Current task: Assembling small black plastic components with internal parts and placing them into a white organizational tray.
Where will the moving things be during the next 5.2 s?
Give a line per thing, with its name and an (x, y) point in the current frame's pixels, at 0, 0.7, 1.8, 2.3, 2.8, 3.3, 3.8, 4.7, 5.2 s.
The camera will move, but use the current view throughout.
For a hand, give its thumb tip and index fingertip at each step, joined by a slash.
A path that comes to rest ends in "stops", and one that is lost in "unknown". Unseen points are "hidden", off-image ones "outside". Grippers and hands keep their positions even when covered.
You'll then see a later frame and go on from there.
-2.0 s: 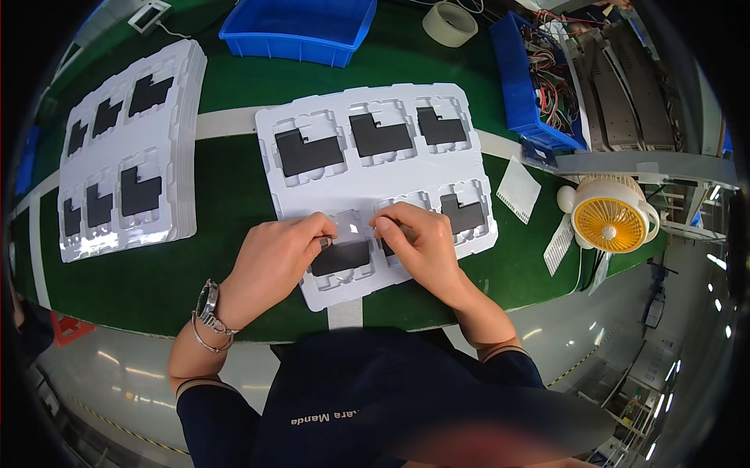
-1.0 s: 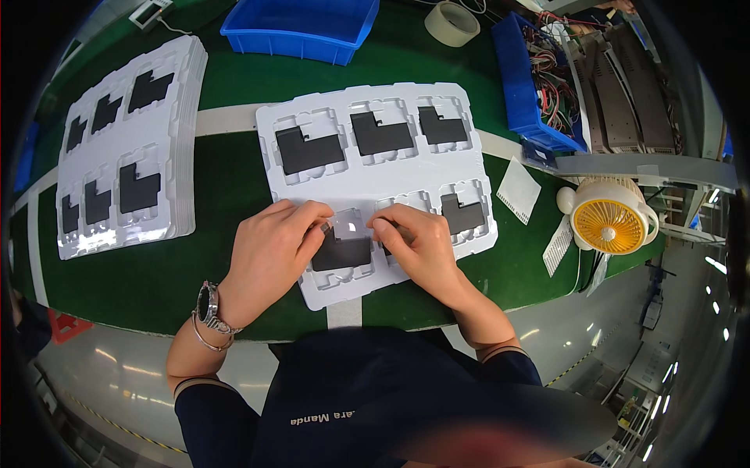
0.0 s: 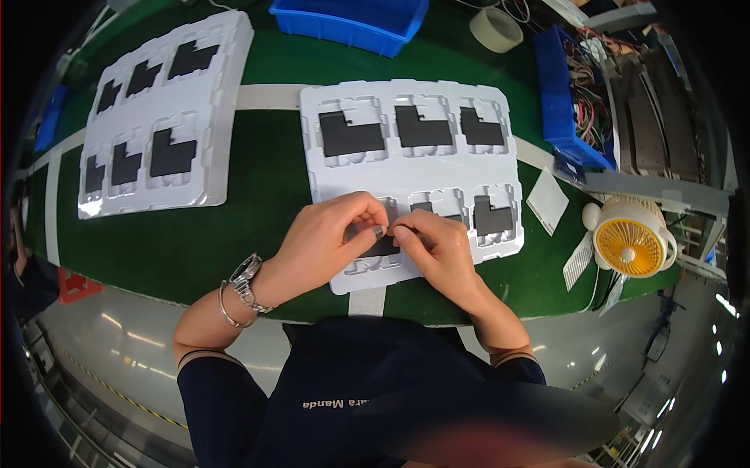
black L-shaped component: (429, 213) (429, 213) (429, 213) (429, 213) (442, 227) (398, 220) (397, 230) stops
left hand: (374, 230)/(376, 220) (379, 232)/(383, 225) (376, 238)/(380, 230) (404, 230)/(405, 207) (431, 233)/(428, 215) (400, 210)/(404, 210) (400, 220)/(392, 220) stops
right hand: (396, 231)/(397, 229) (401, 231)/(397, 231) (391, 239)/(395, 240) (480, 198)/(475, 210) (479, 194)/(476, 205) (433, 209)/(427, 211) (416, 220)/(414, 220) stops

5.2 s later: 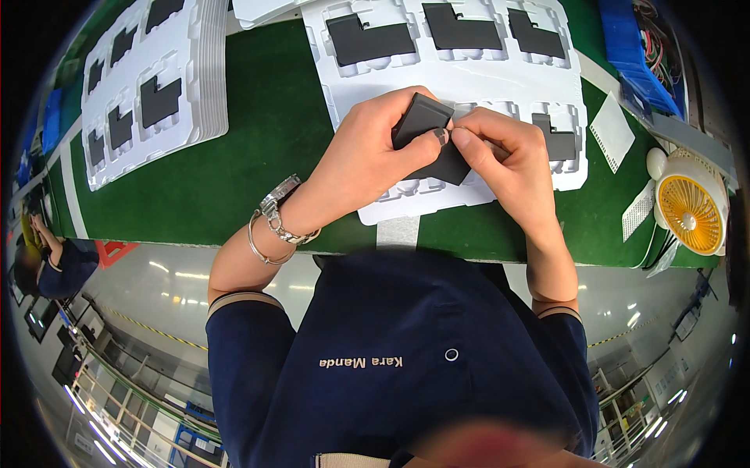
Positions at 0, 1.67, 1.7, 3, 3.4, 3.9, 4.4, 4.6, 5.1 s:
black L-shaped component: (434, 147) (485, 150) (485, 151) (477, 137) (477, 137) (477, 137) hidden hidden hidden
black L-shaped component: (557, 143) (557, 143) (557, 143) (557, 143) (557, 143) (531, 165) (488, 173) (449, 154) (444, 155)
white six-pocket plastic tray: (452, 84) (452, 84) (452, 84) (452, 84) (452, 84) (438, 85) stops
small clear film sheet: hidden (499, 119) (499, 120) hidden hidden hidden (537, 132) (507, 128) (470, 127)
left hand: (436, 137)/(431, 133) (427, 97)/(437, 85) (428, 100)/(437, 87) (452, 151)/(451, 139) (536, 154)/(539, 118) (506, 168)/(521, 130) (479, 158)/(492, 156) (441, 136)/(457, 133) (436, 141)/(444, 139)
right hand: (454, 136)/(453, 137) (517, 144)/(516, 137) (514, 144)/(514, 138) (468, 148)/(478, 150) (654, 133)/(632, 139) (626, 133)/(606, 143) (568, 114)/(555, 127) (534, 119)/(525, 129) (493, 129)/(489, 137)

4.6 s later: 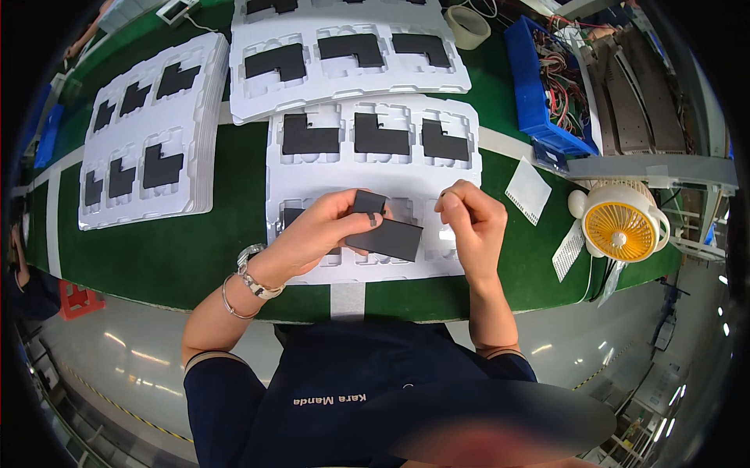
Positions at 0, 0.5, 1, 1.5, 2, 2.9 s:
small clear film sheet: (427, 206) (399, 210) hidden hidden hidden hidden
left hand: (377, 218)/(389, 215) (373, 223)/(380, 221) (376, 223)/(370, 223) (372, 227)/(369, 225) stops
right hand: (446, 195)/(441, 205) (417, 209)/(414, 216) (397, 218)/(393, 220) (390, 222)/(389, 224) stops

